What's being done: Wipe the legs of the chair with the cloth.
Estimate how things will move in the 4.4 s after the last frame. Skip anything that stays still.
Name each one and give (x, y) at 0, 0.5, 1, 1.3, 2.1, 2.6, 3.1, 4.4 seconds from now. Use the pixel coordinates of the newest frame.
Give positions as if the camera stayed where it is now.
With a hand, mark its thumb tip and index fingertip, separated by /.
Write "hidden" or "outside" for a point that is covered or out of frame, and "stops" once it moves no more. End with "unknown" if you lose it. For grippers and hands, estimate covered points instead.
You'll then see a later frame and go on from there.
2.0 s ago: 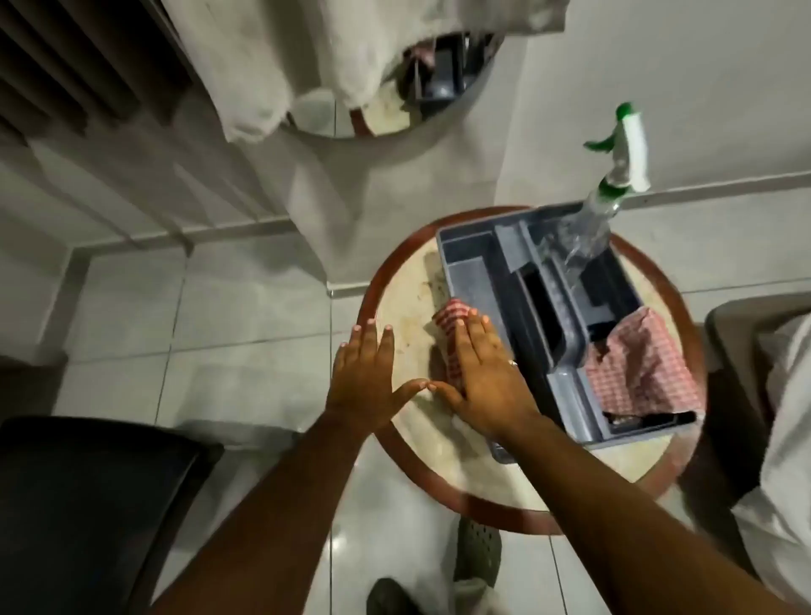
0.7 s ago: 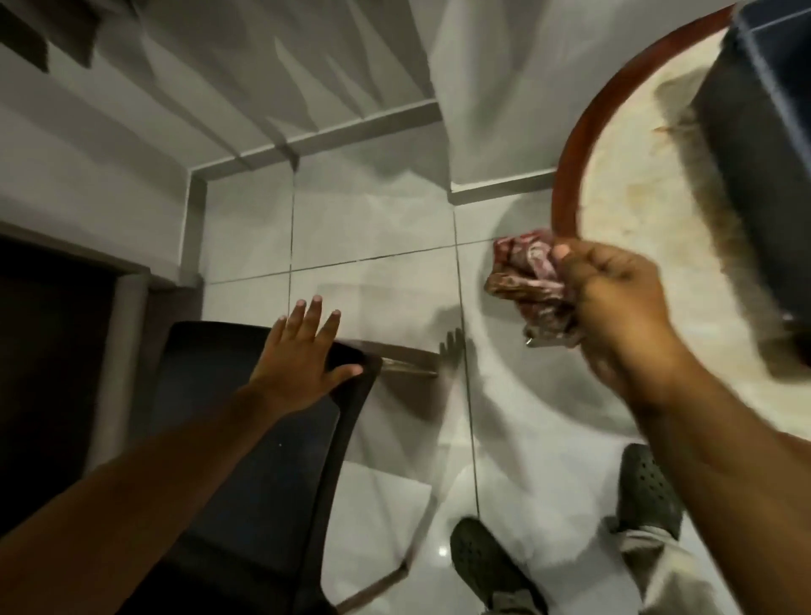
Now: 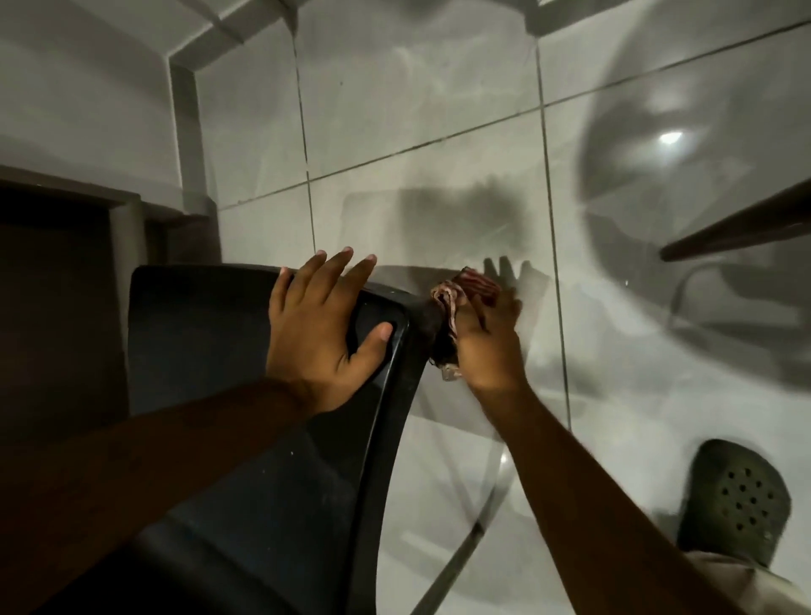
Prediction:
red checkered cloth: (456, 308) (477, 309) (466, 314) (462, 297) (480, 301) (476, 308) (493, 301) (491, 310)
left hand: (385, 318)/(369, 258) (396, 292)/(335, 234) (386, 302)/(343, 242) (385, 301)/(337, 239) (383, 301)/(337, 239) (383, 302)/(339, 242) (392, 296)/(339, 241) (384, 301)/(339, 244)
right hand: (461, 294)/(483, 284) (485, 300)/(470, 299) (474, 308)/(457, 301) (454, 292)/(457, 289) (469, 293)/(463, 295) (473, 295)/(460, 296) (486, 291)/(487, 287) (488, 288)/(479, 296)

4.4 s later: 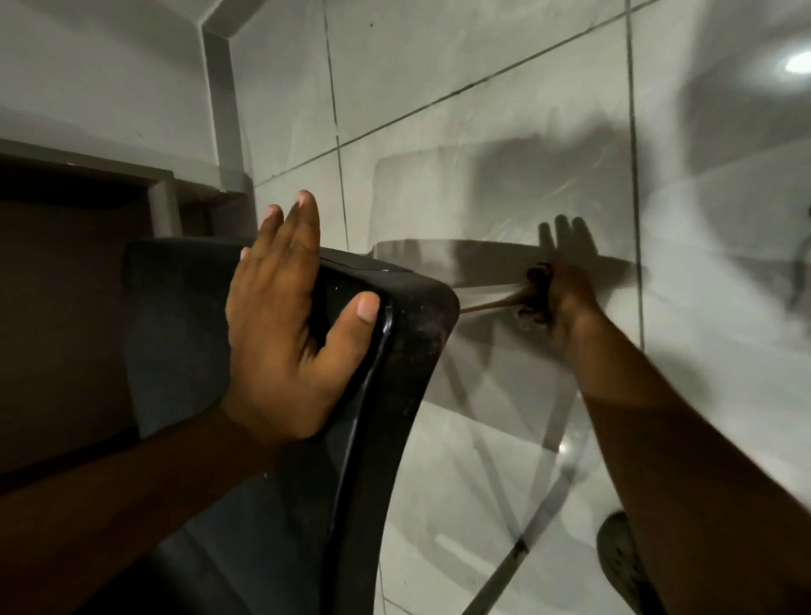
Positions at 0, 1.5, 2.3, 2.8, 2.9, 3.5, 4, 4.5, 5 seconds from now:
red checkered cloth: (541, 292) (480, 294) (536, 311) outside outside outside outside (492, 595) (474, 610)
left hand: (357, 280)/(307, 199) (356, 285)/(309, 195) (337, 279)/(283, 193) outside/(282, 563) outside/(287, 569) outside/(287, 548) outside/(283, 552) outside/(285, 555) outside/(282, 550)
right hand: (537, 262)/(525, 273) (478, 261)/(461, 280) (540, 272)/(507, 288) (579, 581)/(538, 563) outside outside outside/(428, 613) (496, 574)/(491, 584) (482, 591)/(479, 599)

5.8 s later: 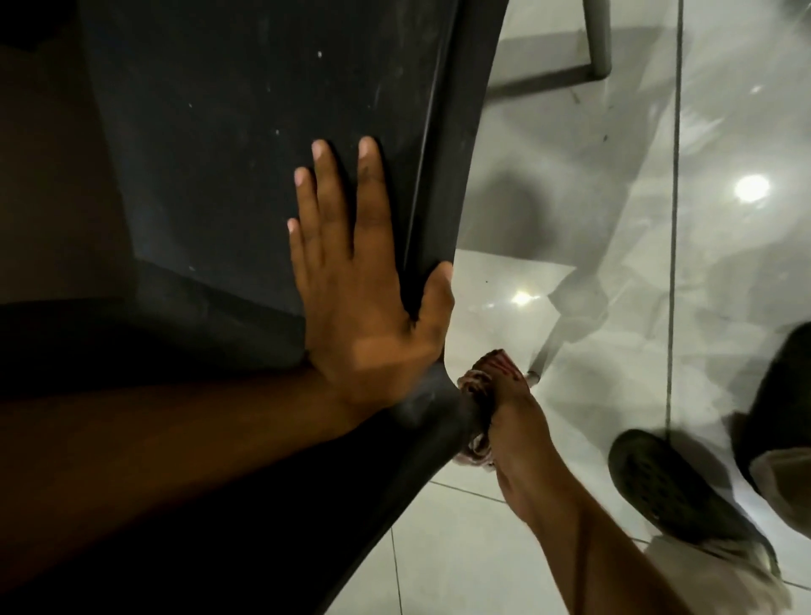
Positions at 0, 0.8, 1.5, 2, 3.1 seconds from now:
red checkered cloth: (482, 399) (486, 401) (522, 381) (478, 418) outside
left hand: (451, 249)/(353, 147) (456, 252)/(351, 151) (452, 261)/(350, 144) (452, 258)/(359, 146) (547, 265)/(375, 115)
right hand: (476, 372)/(462, 369) (475, 387)/(492, 397) (531, 360)/(526, 370) (476, 385)/(475, 390) outside

